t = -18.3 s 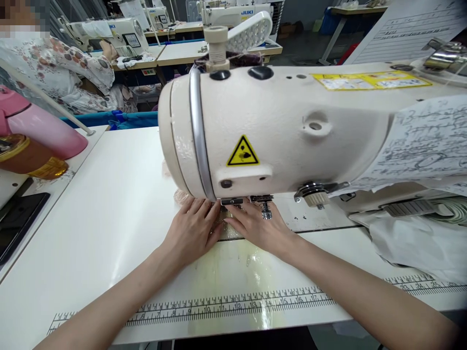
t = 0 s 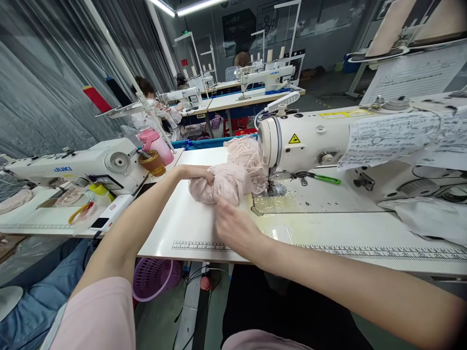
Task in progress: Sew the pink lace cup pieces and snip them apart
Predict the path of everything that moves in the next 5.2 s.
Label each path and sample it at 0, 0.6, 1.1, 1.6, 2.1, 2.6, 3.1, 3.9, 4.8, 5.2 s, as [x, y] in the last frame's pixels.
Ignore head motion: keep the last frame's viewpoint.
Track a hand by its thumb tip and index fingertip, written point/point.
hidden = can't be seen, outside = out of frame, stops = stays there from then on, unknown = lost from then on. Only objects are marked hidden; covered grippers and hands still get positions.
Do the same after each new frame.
bundle of pink lace pieces: [221, 185] [218, 181] [201, 191] [199, 192] [200, 194] [199, 198] [201, 198] [196, 197] [198, 198] [203, 199]
left hand: [211, 183]/[222, 178] [207, 182]/[218, 178] [193, 194]/[199, 180] [191, 192]/[198, 188] [198, 188]/[198, 186] [198, 193]/[201, 189] [196, 193]/[199, 186] [188, 188]/[192, 189] unknown
right hand: [220, 224]/[213, 226] [228, 196]/[235, 196] [213, 185]/[212, 191] [218, 199]/[220, 200] [191, 234]/[181, 233] [219, 188]/[219, 171] [208, 213]/[208, 213] [213, 210]/[209, 198] [207, 200]/[203, 191] [207, 204]/[207, 196]

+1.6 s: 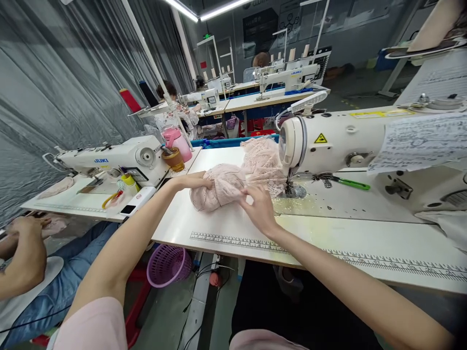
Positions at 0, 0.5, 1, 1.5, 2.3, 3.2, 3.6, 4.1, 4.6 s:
bundle of pink lace pieces: [219, 188] [220, 190] [219, 194] [220, 194] [214, 192] [217, 193] [222, 195] [223, 191] [225, 198]
right hand: [237, 195]/[238, 196] [210, 226]/[201, 224] [238, 185]/[238, 169] [226, 208]/[226, 208] [230, 206]/[228, 194] [226, 196]/[222, 188] [226, 200]/[226, 192] [240, 181]/[236, 185] [243, 177]/[240, 182]

